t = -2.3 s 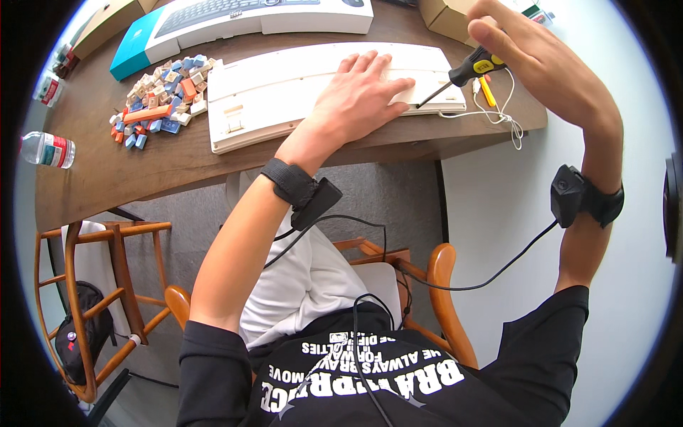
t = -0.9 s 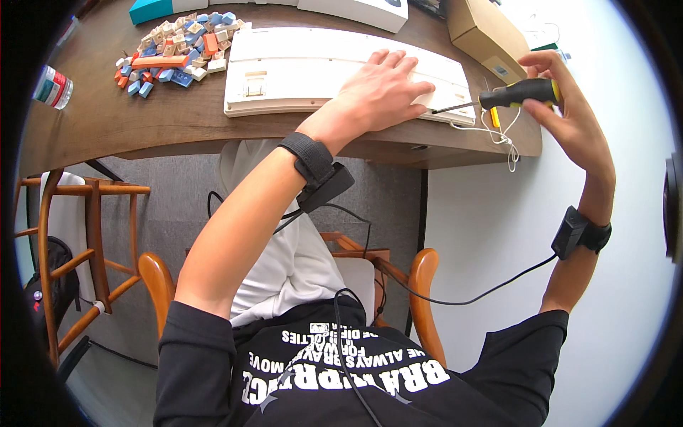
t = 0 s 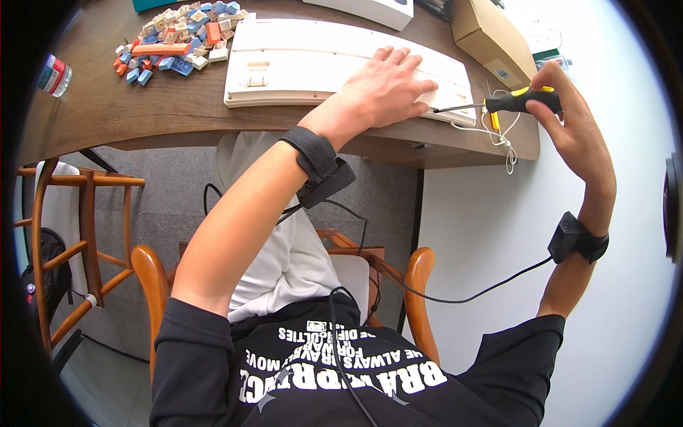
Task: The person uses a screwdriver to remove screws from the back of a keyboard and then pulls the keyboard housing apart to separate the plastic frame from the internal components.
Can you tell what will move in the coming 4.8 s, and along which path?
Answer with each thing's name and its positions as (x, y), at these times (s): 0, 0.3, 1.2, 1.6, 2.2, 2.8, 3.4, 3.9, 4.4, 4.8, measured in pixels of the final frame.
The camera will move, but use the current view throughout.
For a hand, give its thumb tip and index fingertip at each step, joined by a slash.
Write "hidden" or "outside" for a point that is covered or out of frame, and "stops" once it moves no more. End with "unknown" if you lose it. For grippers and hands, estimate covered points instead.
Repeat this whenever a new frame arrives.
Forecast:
right hand: (530, 103)/(532, 93) (525, 96)/(536, 83) (528, 100)/(532, 75) (537, 93)/(534, 77) (530, 103)/(532, 89) (533, 67)/(538, 79) (534, 92)/(538, 91) (535, 94)/(540, 88) (534, 99)/(539, 80) (532, 102)/(538, 91)

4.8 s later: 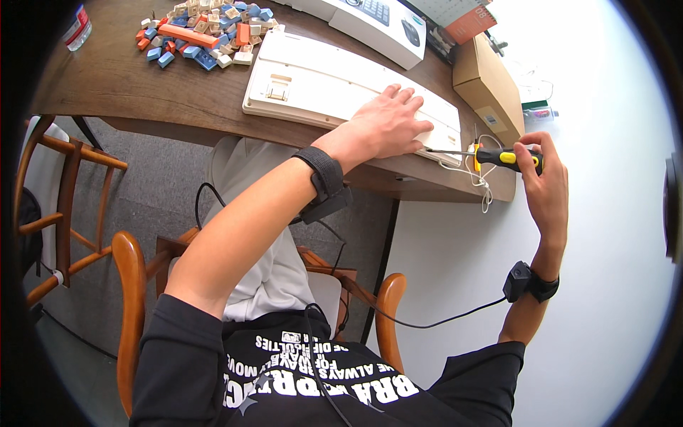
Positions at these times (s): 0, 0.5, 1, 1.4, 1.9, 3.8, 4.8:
black and yellow screwdriver: (491, 156) (489, 154) (491, 155) (492, 155) (502, 161) (459, 118) (455, 117)
left hand: (418, 142)/(426, 123) (419, 142)/(427, 123) (420, 142)/(428, 123) (421, 142)/(428, 123) (419, 142)/(427, 123) (424, 158)/(420, 148) (429, 161)/(425, 150)
right hand: (515, 152)/(523, 142) (511, 152)/(522, 145) (514, 152)/(522, 142) (519, 155)/(524, 147) (533, 159)/(537, 159) (479, 128)/(472, 130) (476, 127)/(471, 131)

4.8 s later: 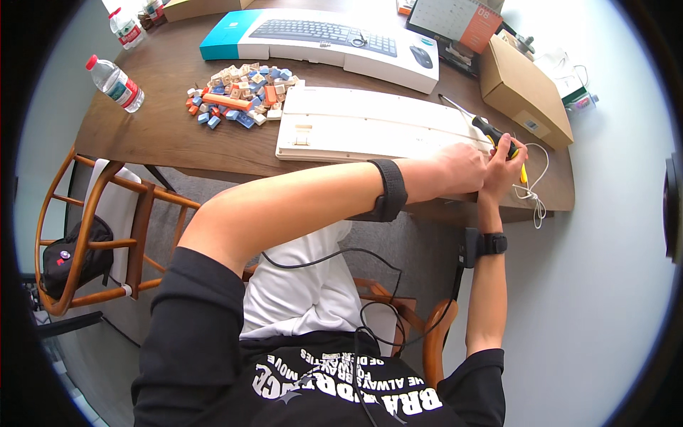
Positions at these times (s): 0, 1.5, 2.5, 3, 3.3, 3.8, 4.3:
left hand: (466, 180)/(463, 170) (462, 174)/(455, 168) (445, 162)/(457, 166) (451, 170)/(450, 163) (455, 168)/(454, 161) (441, 158)/(443, 153) (345, 29)/(346, 23)

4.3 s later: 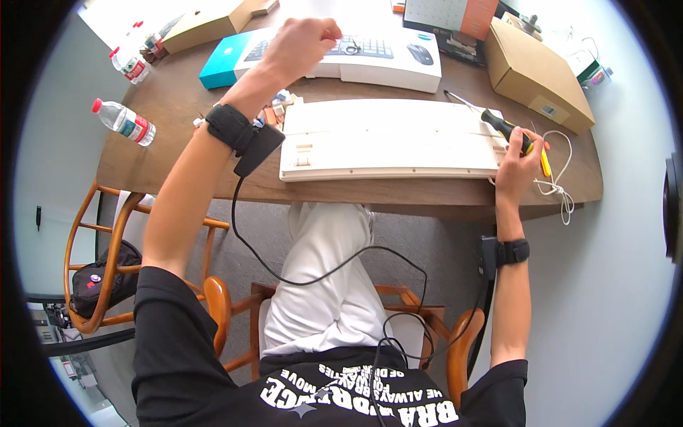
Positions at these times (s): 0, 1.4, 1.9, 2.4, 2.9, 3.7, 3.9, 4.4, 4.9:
black and yellow screwdriver: (494, 121) (495, 124) (495, 123) (494, 124) (495, 124) (565, 150) (576, 167) (568, 164) (562, 142)
left hand: (335, 39)/(336, 34) (324, 42)/(320, 49) (326, 43)/(322, 51) (325, 46)/(318, 54) (324, 48)/(318, 55) (466, 156)/(473, 132) (468, 169)/(479, 144) stops
right hand: (518, 128)/(519, 133) (523, 133)/(522, 137) (523, 134)/(521, 136) (522, 133)/(521, 137) (523, 134)/(520, 137) (603, 144)/(592, 146) (618, 148)/(604, 152) (605, 140)/(595, 150) (571, 120)/(576, 129)

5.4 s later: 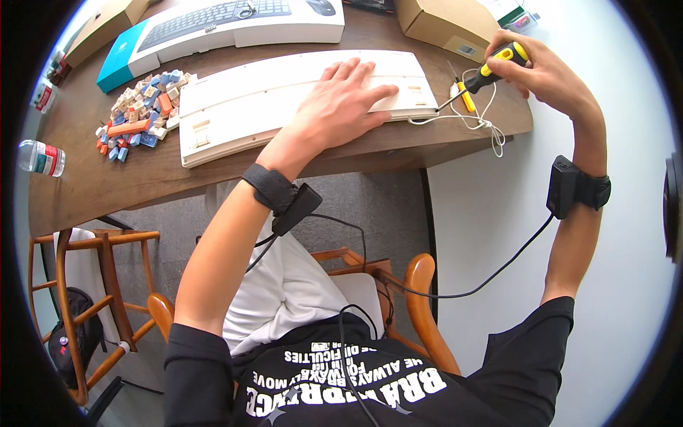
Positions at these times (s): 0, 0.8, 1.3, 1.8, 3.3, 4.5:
black and yellow screwdriver: (480, 78) (488, 85) (483, 81) (491, 81) (486, 76) (497, 86)
right hand: (488, 61)/(492, 62) (511, 74)/(508, 64) (497, 63)/(505, 57) (506, 62)/(519, 62) (498, 56)/(508, 48) (509, 62)/(524, 64)

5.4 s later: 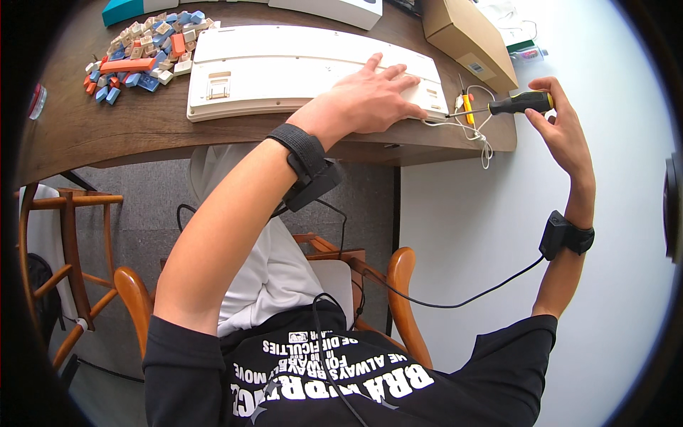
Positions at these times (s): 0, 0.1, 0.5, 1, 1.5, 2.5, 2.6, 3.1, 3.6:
left hand: (408, 110)/(425, 110) (409, 109)/(427, 110) (408, 110)/(427, 110) (408, 111)/(426, 110) (401, 112)/(425, 109) (382, 106)/(427, 108) (389, 110)/(427, 108) (409, 123)/(440, 115) (409, 112)/(442, 115)
right hand: (530, 106)/(533, 91) (531, 110)/(534, 92) (535, 111)/(534, 92) (534, 113)/(534, 96) (527, 117)/(528, 101) (532, 114)/(537, 102) (535, 113)/(540, 103) stops

